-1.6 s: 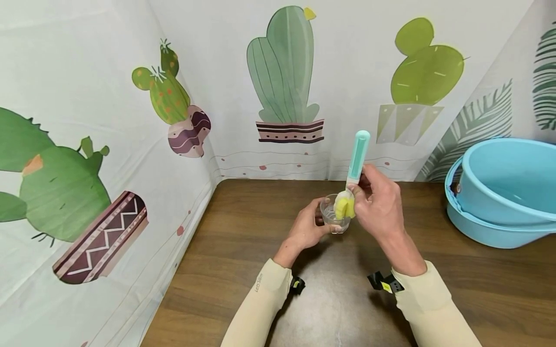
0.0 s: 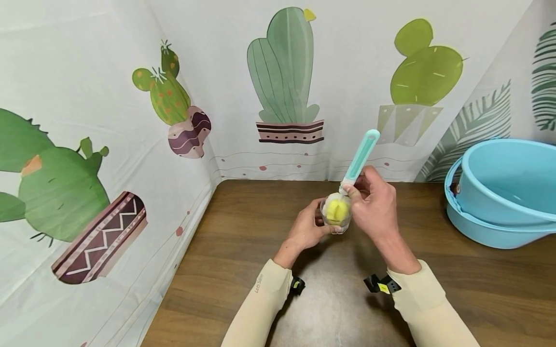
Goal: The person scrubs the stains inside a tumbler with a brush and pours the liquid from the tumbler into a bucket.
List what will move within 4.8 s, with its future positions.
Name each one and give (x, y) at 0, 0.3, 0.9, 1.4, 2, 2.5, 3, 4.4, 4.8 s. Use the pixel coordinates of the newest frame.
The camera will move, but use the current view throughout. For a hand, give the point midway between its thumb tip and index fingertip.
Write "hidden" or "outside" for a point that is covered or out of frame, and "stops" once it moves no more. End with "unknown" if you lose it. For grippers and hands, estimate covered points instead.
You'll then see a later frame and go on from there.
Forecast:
yellow sponge brush with teal handle: (347, 182) (347, 181) (353, 178) (378, 166) (389, 176) (384, 205) (375, 234) (377, 244) (377, 245)
right hand: (350, 181) (350, 179) (358, 175) (380, 164) (394, 168) (387, 195) (378, 223) (382, 236) (382, 236)

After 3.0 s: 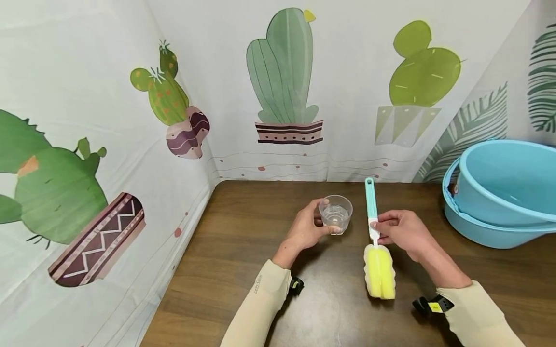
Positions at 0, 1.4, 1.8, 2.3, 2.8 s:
yellow sponge brush with teal handle: (374, 234) (375, 244) stops
right hand: (377, 223) (381, 236) (381, 236) (387, 230) (417, 210)

